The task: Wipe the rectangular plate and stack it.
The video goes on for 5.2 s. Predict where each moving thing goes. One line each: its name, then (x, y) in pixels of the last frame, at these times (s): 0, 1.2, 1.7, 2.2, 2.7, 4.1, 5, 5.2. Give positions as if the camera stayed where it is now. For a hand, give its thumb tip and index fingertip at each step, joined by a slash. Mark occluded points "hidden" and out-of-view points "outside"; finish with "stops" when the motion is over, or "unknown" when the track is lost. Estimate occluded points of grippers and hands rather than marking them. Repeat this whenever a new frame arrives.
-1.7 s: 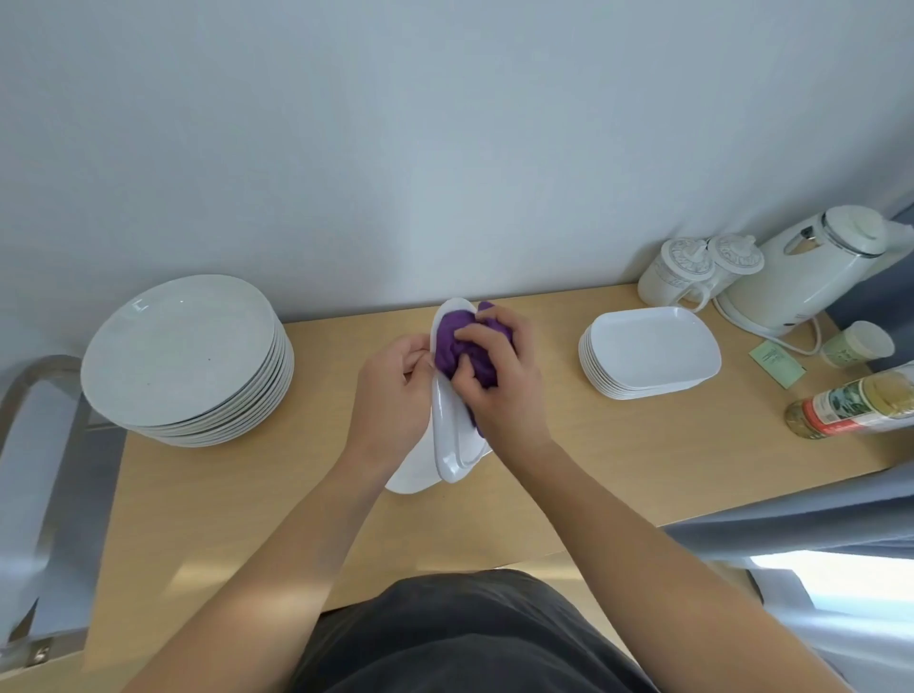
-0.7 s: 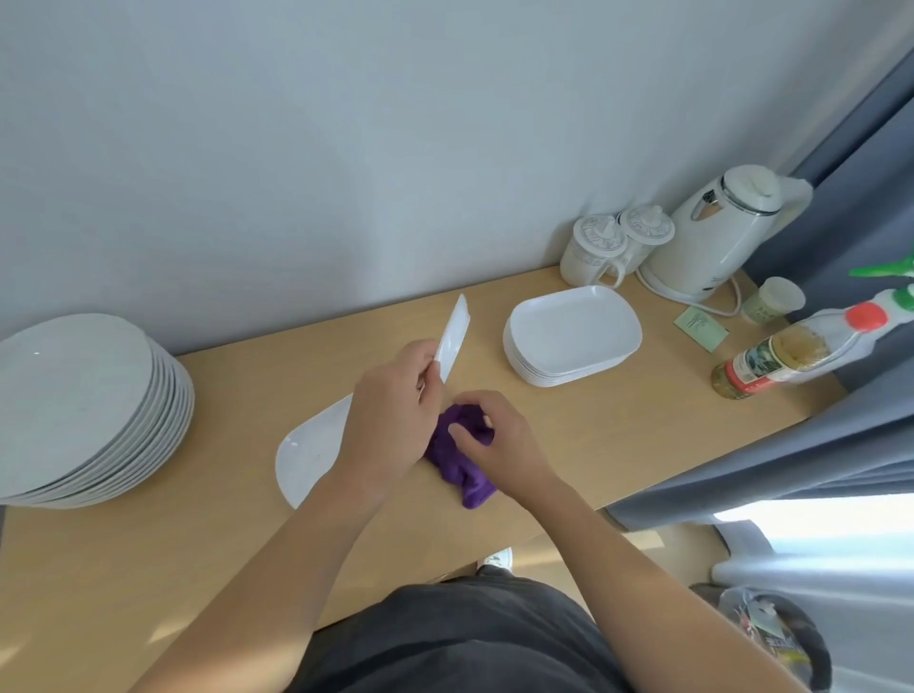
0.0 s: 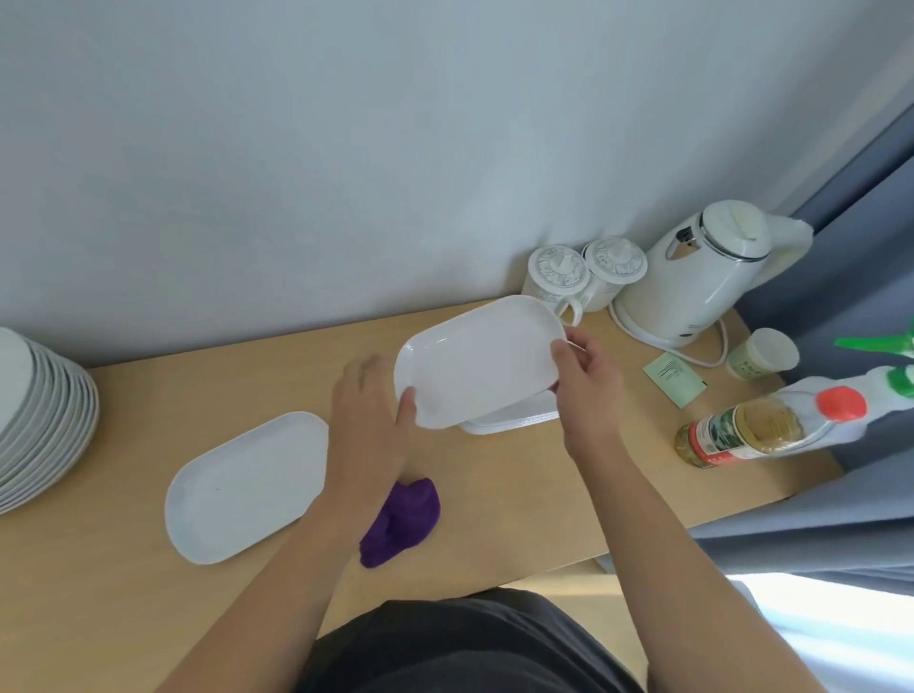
purple cloth: (400, 520) (400, 520) (400, 520) (382, 508) (323, 455) (258, 469) (313, 474) (249, 507)
white rectangular plate: (480, 361) (516, 372) stops
white rectangular plate: (250, 486) (250, 486) (250, 486) (250, 486) (250, 486) (275, 479) (268, 487) (279, 487)
left hand: (406, 388)/(393, 359) (444, 381)/(438, 377) (331, 431)/(338, 417) (324, 506)/(343, 468) (229, 488)/(247, 467) (155, 520)/(168, 496) (150, 525)/(168, 507) (151, 524)/(171, 504)
right hand: (558, 344)/(555, 329) (580, 367)/(583, 342) (383, 458)/(366, 443) (377, 490)/(369, 472) (282, 468)/(289, 435) (199, 519)/(204, 467) (273, 525)/(259, 504) (214, 563)/(192, 541)

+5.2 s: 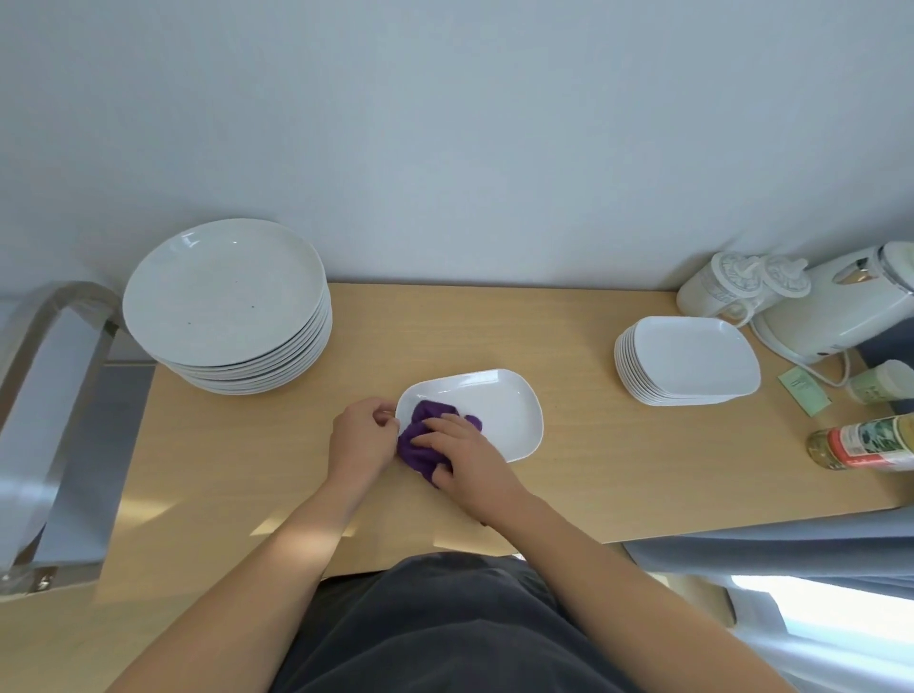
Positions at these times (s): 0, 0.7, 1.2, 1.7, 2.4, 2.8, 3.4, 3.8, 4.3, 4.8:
purple cloth: (426, 434) (445, 404) (486, 428) (569, 442) (510, 419) (486, 450) (546, 377) (480, 403) (505, 381) (456, 444)
white rectangular plate: (474, 419) (473, 414) (468, 417) (464, 417) (448, 411) (455, 411) (486, 400) (471, 398) (478, 402) (469, 378)
left hand: (387, 427)/(403, 413) (394, 427)/(415, 420) (392, 430)/(420, 418) (428, 409)/(418, 378) (472, 462)/(471, 414) (477, 466)/(472, 419) (487, 382)/(465, 407) (463, 376)/(464, 408) (473, 373)/(450, 401) (450, 366)/(432, 390)
right hand: (441, 470)/(418, 448) (458, 421)/(436, 390) (500, 453)/(482, 444) (581, 438)/(566, 409) (533, 441)/(513, 414) (511, 445)/(492, 443) (574, 369)/(561, 334) (497, 407)/(482, 376) (525, 377)/(516, 334) (482, 458)/(464, 447)

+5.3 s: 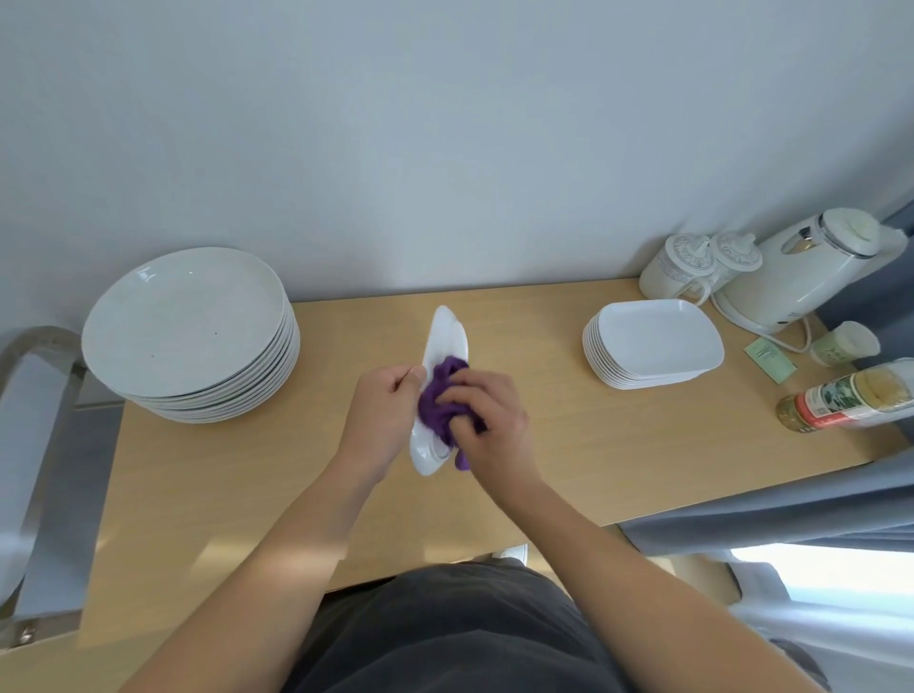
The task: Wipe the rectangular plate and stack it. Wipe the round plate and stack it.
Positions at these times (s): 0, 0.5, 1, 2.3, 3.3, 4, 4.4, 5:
purple cloth: (443, 406) (484, 440) (460, 418) (460, 418) (460, 418) (489, 418) (477, 431) (512, 417)
white rectangular plate: (438, 389) (481, 360) (613, 342) (660, 337) (610, 286) stops
stack of white rectangular plates: (651, 346) (651, 346) (651, 346) (623, 357) (596, 301) (605, 295) stops
left hand: (420, 371)/(410, 404) (464, 383)/(455, 402) (584, 354)/(568, 325) (630, 356)/(598, 323) (582, 301)/(564, 276) (477, 387)/(469, 365) (465, 421)/(463, 403) (463, 392)/(460, 368)
right hand: (463, 410)/(442, 399) (502, 373)/(508, 358) (673, 347)/(672, 318) (712, 349)/(722, 321) (654, 295)/(655, 286) (530, 383)/(524, 368) (478, 411)/(477, 387) (497, 380)/(492, 353)

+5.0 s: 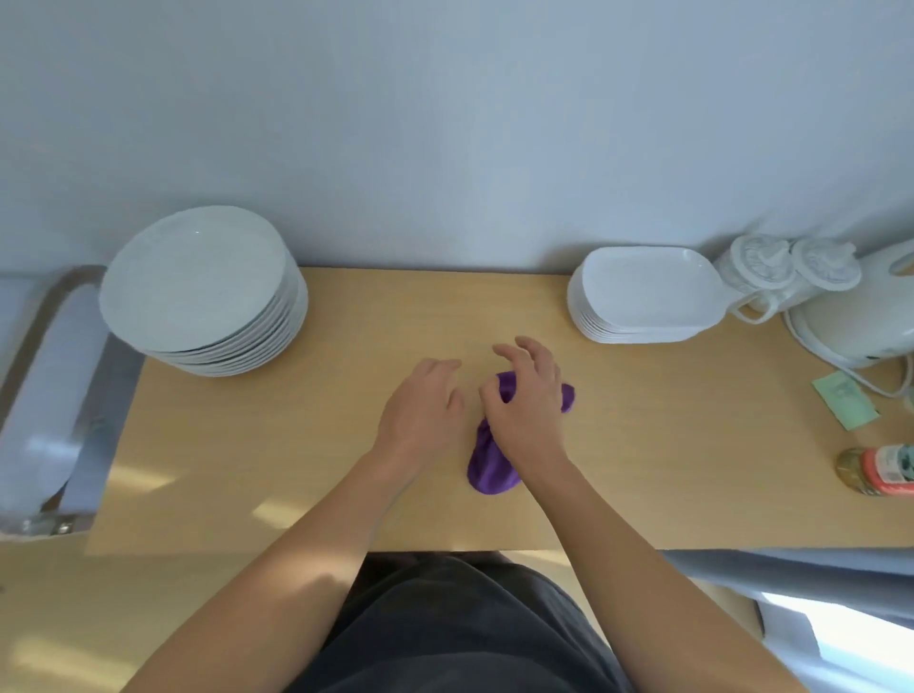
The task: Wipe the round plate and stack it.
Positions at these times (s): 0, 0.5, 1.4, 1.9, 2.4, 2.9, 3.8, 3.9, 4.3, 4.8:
purple cloth: (500, 440) (500, 440) (500, 440) (500, 440) (500, 440) (500, 440) (566, 442) (569, 447) (517, 402) (424, 379)
stack of round white plates: (208, 299) (208, 299) (258, 301) (293, 340) (381, 385) (395, 390) stops
round white plate: (193, 279) (193, 279) (199, 277) (248, 325) (357, 376) (399, 384) stops
left hand: (455, 387)/(459, 360) (185, 309)/(179, 280) (144, 300)/(119, 255) (205, 351)/(169, 298) (317, 400)/(280, 343) (368, 370)/(353, 328) (542, 399)/(551, 394) (545, 396)/(556, 392) (421, 374)/(430, 342) (309, 349)/(318, 343)
right hand: (492, 381)/(494, 350) (263, 297)/(294, 269) (265, 292)/(280, 238) (321, 342)/(330, 286) (426, 397)/(446, 345) (513, 384)/(537, 367) (585, 418)/(593, 397) (590, 418)/(591, 406) (543, 358)/(542, 350) (434, 370)/(429, 338)

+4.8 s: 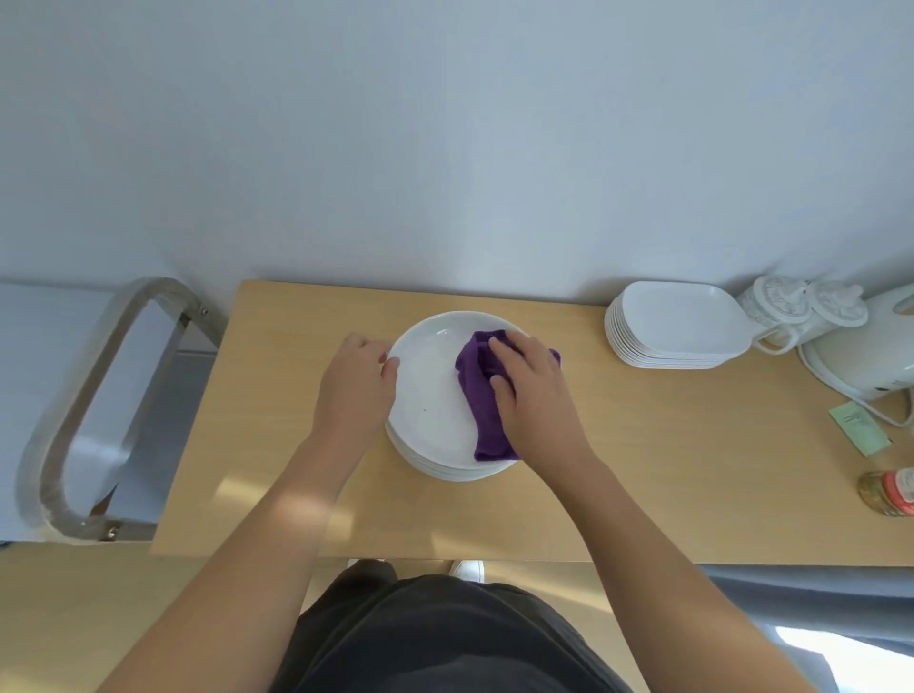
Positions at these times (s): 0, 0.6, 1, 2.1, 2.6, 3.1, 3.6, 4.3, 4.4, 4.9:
purple cloth: (490, 389) (431, 402) (454, 356) (523, 402) (573, 422) (540, 398) (513, 402) (587, 368) (582, 348) (472, 334)
round white plate: (463, 389) (468, 386) (466, 389) (463, 388) (465, 388) (466, 388) (467, 390) (511, 357) (517, 343) (467, 318)
left hand: (388, 357)/(393, 353) (377, 355)/(389, 352) (378, 354)/(392, 352) (378, 356)/(395, 352) (502, 436)/(499, 423) (516, 445)/(497, 453) (509, 457)/(495, 452) (517, 387)/(516, 402) (513, 359)/(511, 378) (455, 260)/(446, 316)
right hand: (505, 378)/(497, 350) (428, 436)/(408, 408) (430, 367)/(435, 330) (517, 432)/(501, 411) (591, 418)/(585, 383) (564, 411)/(548, 376) (533, 415)/(516, 435) (632, 372)/(630, 330) (624, 356)/(625, 305) (483, 364)/(477, 323)

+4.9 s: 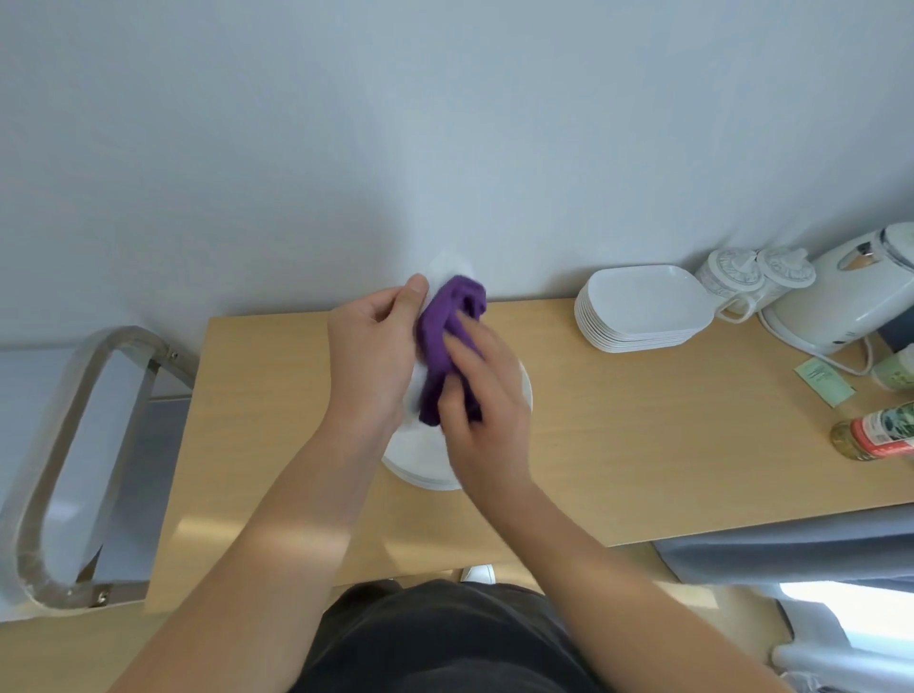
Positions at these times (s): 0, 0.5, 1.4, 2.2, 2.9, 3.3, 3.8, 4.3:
purple cloth: (447, 343) (473, 303) (483, 344) (552, 390) stops
round white plate: (438, 329) (422, 339) (395, 336) (570, 286) (751, 361) (731, 391) (723, 403) (718, 409)
left hand: (418, 274)/(417, 330) (412, 286)/(373, 335) (372, 266)/(326, 323) (546, 264)/(529, 312) (672, 348)/(647, 354) (661, 381)/(655, 396) (658, 388)/(652, 398) (656, 382)/(645, 373)
right hand: (460, 372)/(448, 333) (483, 283)/(458, 254) (489, 319)/(479, 286) (627, 275)/(608, 287) (828, 372)/(813, 342) (801, 417)/(777, 392) (791, 432)/(778, 428) (746, 406)/(750, 379)

